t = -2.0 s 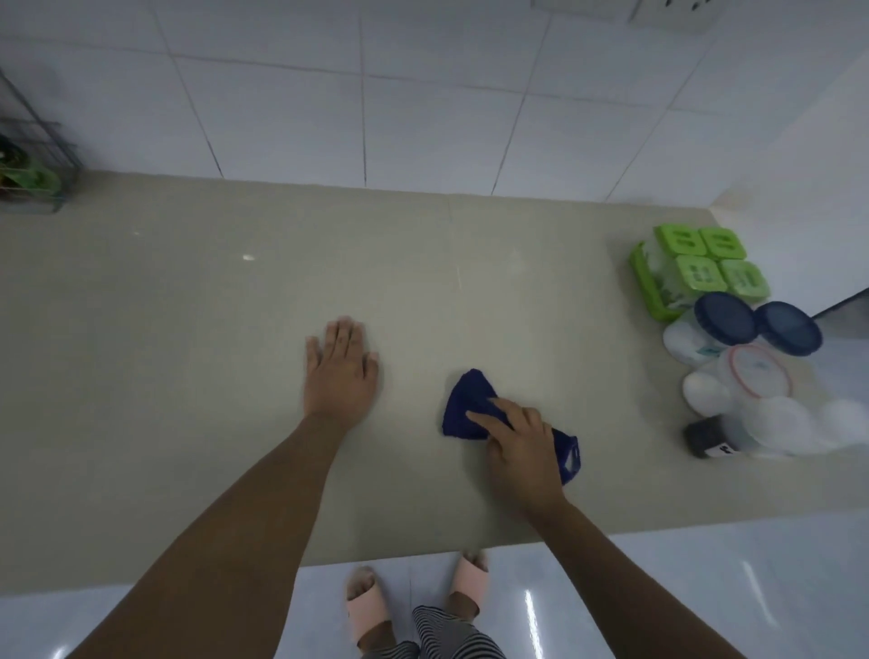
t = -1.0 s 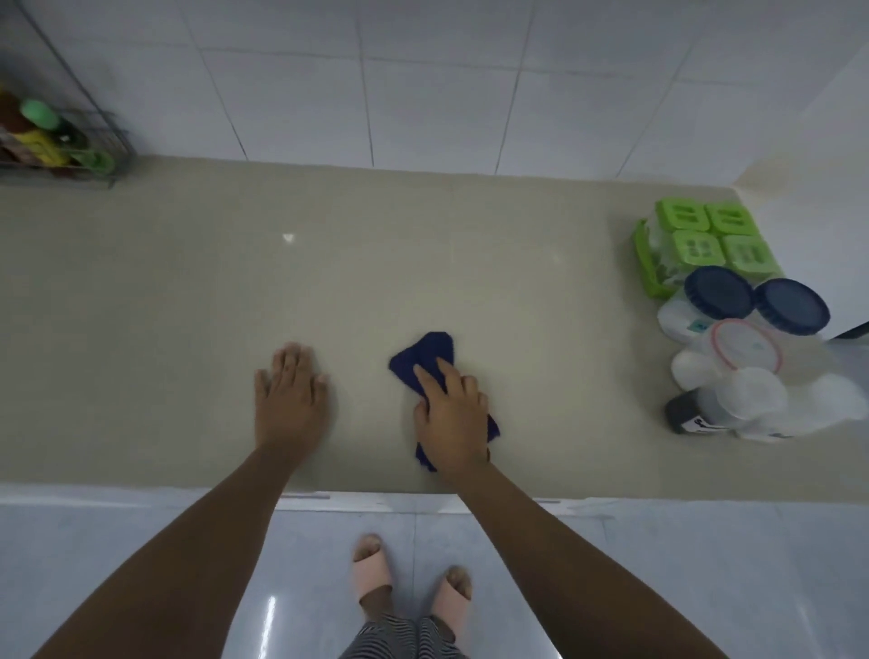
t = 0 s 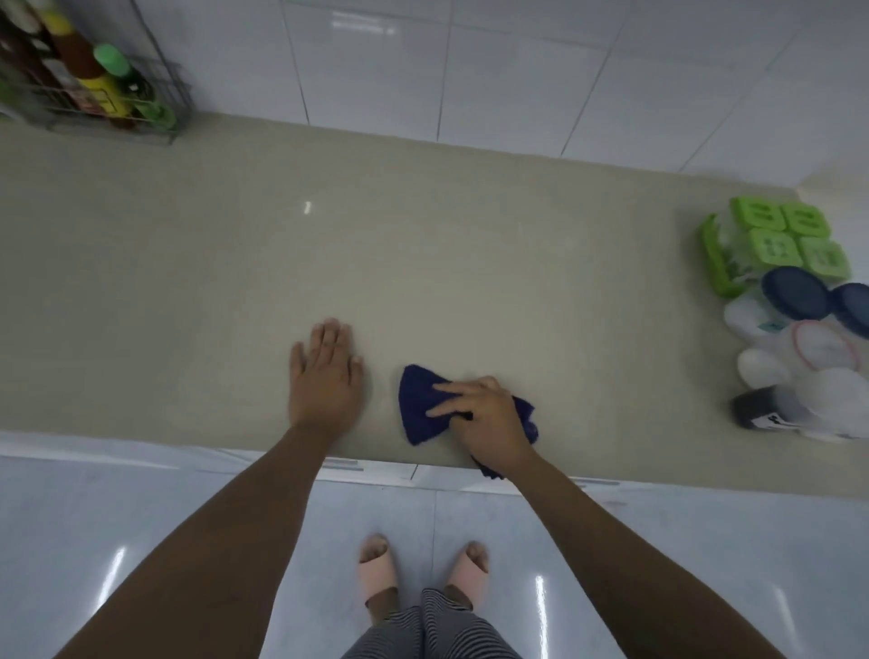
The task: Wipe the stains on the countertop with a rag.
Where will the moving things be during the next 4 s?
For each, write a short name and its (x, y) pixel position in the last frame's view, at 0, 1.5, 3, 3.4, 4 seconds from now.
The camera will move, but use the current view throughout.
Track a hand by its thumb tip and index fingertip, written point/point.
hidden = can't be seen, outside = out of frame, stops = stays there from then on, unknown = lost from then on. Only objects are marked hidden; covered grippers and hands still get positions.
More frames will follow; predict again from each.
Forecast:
dark blue rag: (462, 414) (553, 364) (635, 397) (460, 422) (439, 416)
left hand: (352, 358)/(339, 325) (437, 366)/(426, 331) (414, 401)/(388, 365) (357, 392)/(337, 355) (299, 395)/(284, 361)
right hand: (458, 416)/(430, 413) (555, 381)/(529, 340) (640, 414)/(642, 369) (458, 480)/(432, 426) (431, 464)/(386, 429)

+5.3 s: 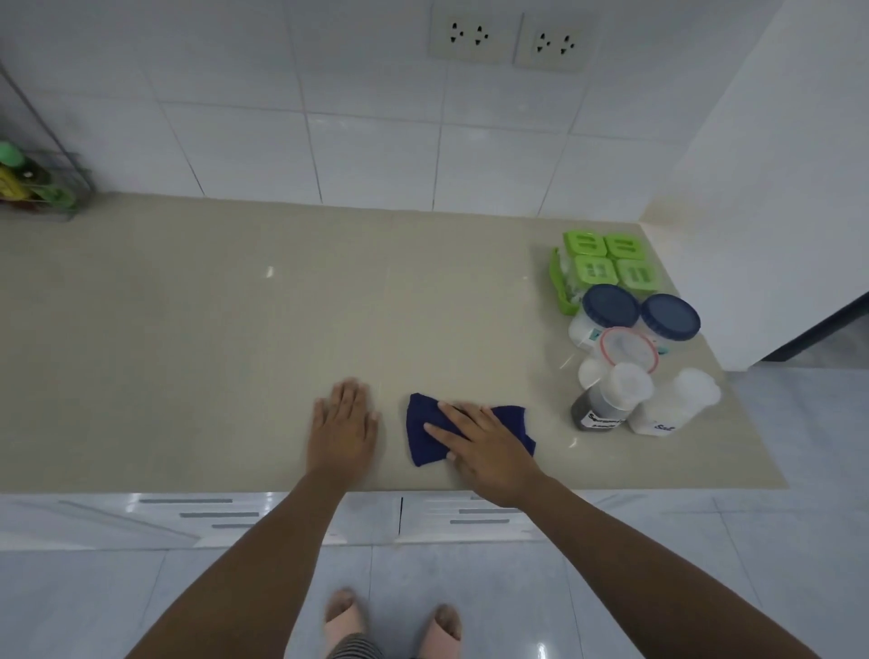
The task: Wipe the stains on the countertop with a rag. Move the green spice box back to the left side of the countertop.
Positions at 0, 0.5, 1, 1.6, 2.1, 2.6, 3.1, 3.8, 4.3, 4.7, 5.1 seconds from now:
green spice box: (603, 268) (603, 268) (603, 268) (605, 264) (592, 261) (505, 244) (363, 240) (294, 226) (290, 218) stops
left hand: (372, 412)/(359, 382) (415, 348)/(402, 320) (549, 272)/(515, 251) (602, 270)/(581, 279) (587, 263)/(576, 272) (496, 238)/(484, 255) (338, 233)/(329, 251) (260, 214)/(256, 233) (256, 204)/(255, 213) (259, 206)/(259, 213) (256, 200)/(229, 193)
right hand: (450, 449)/(430, 422) (491, 366)/(492, 336) (634, 256)/(649, 237) (639, 262)/(646, 281) (620, 253)/(625, 274) (534, 230)/(541, 247) (382, 223)/(396, 241) (303, 205)/(325, 225) (300, 200)/(319, 219) (296, 191)/(317, 219) (316, 205)/(330, 214)

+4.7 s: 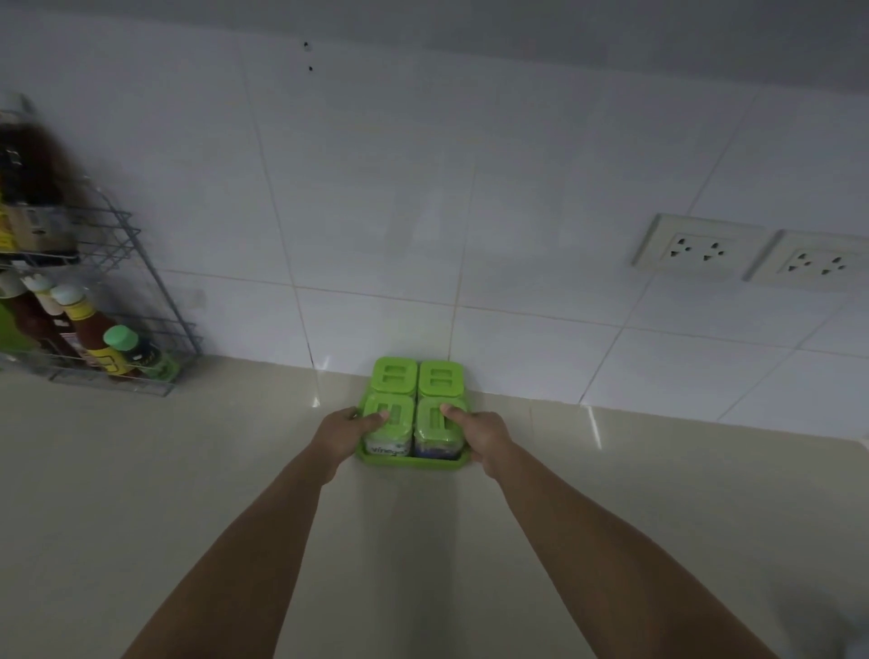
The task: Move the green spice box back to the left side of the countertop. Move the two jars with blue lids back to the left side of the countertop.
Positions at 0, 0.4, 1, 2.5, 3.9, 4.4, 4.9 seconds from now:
jar with blue lid: outside outside outside outside (511, 398) (501, 394) (500, 391)
jar with blue lid: outside outside outside outside (573, 418) (549, 406) (546, 399)
left hand: (388, 416)/(383, 417) (388, 413)/(354, 394) (631, 534)/(594, 467) outside (536, 411)/(498, 370) (516, 406)/(491, 376) (518, 401)/(486, 362)
right hand: (437, 403)/(449, 423) (465, 430)/(472, 429) (751, 552)/(771, 492) outside (562, 435)/(585, 390) (538, 420)/(554, 395) (527, 410)/(555, 383)

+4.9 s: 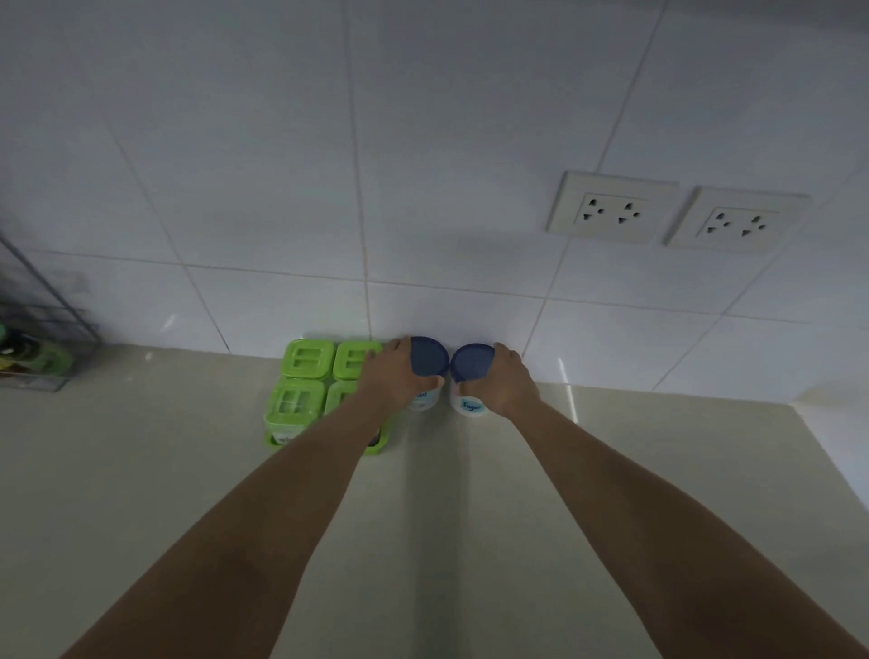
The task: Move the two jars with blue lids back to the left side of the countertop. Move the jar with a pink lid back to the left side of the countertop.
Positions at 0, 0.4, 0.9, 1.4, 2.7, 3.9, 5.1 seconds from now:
jar with pink lid: outside outside outside outside outside (626, 501) (539, 386)
left hand: (440, 381)/(411, 340) (442, 381)/(409, 340) (442, 376)/(402, 330) (507, 485)/(484, 432) (621, 658)/(594, 570) (507, 517)/(484, 472) (490, 494)/(460, 451)
right hand: (448, 390)/(483, 359) (449, 387)/(486, 352) (450, 381)/(493, 348) (550, 452)/(608, 410) outside (598, 498)/(651, 459) (521, 397)/(561, 356)

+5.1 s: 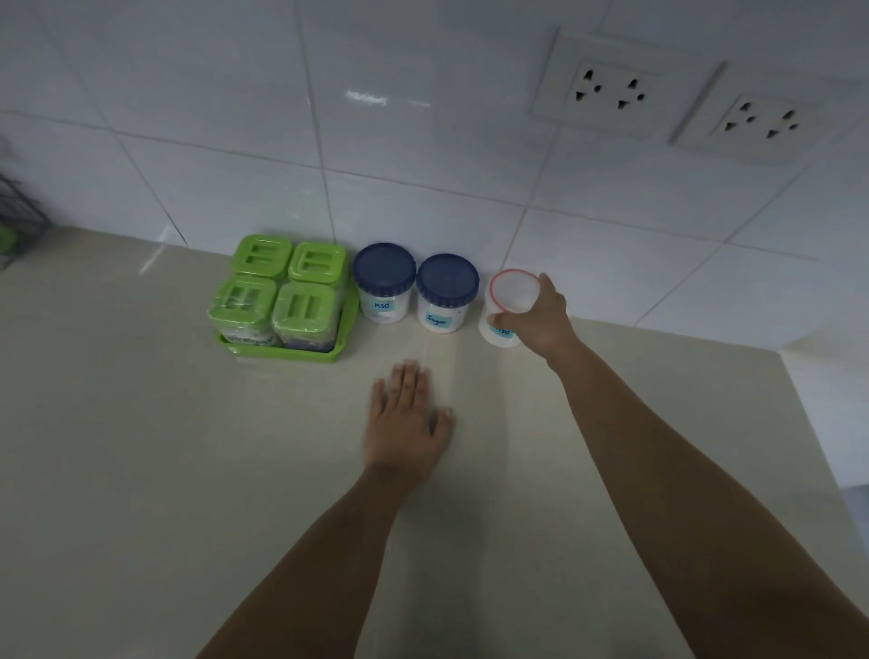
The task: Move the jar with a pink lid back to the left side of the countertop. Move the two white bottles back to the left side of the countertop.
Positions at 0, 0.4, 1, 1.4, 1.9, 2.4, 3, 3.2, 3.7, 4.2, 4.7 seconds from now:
white bottle with dark contents: outside outside outside outside outside outside outside outside (586, 512) (561, 429) (561, 330)
white salt bottle: outside outside outside outside outside outside outside outside (730, 601) (663, 477) (630, 357)
left hand: (443, 409)/(420, 366) (443, 408)/(420, 366) (444, 409)/(421, 366) (440, 405)/(417, 369) (542, 506)/(537, 443) outside outside outside (636, 561)/(618, 477) (597, 458)/(592, 390) (593, 337)/(587, 285)
right hand: (488, 316)/(539, 277) (491, 319)/(539, 274) (483, 319)/(539, 276) (528, 340)/(581, 311) (715, 533)/(771, 484) outside outside outside (745, 602)/(754, 520) (673, 470)/(685, 408) (640, 352)/(651, 306)

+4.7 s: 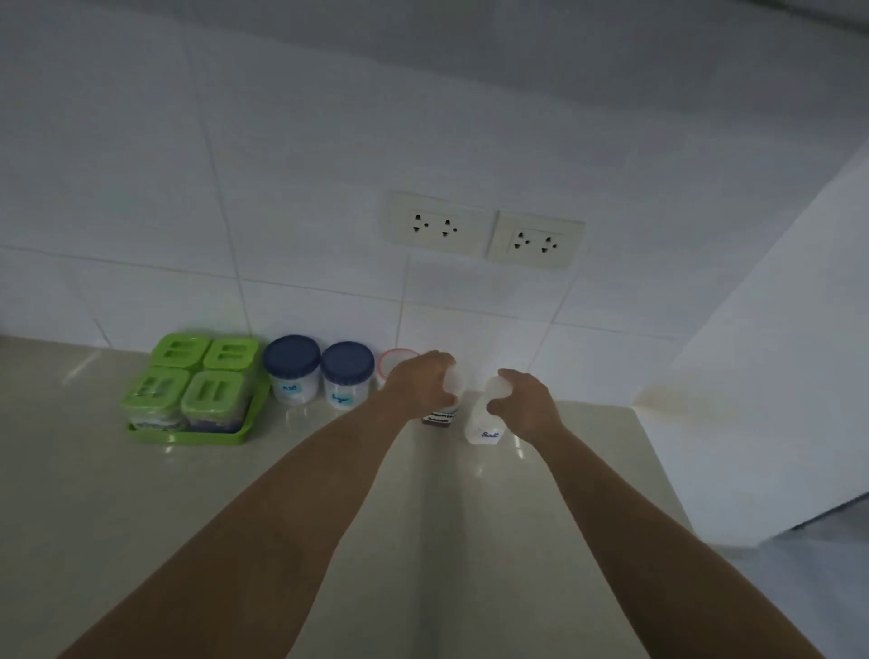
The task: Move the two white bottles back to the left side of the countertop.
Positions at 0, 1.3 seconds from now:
white bottle with dark contents: (441, 397) (441, 375)
white salt bottle: (487, 412) (473, 375)
left hand: (455, 397)/(451, 357) (450, 372)/(444, 342)
right hand: (492, 406)/(501, 371) (474, 368)/(483, 343)

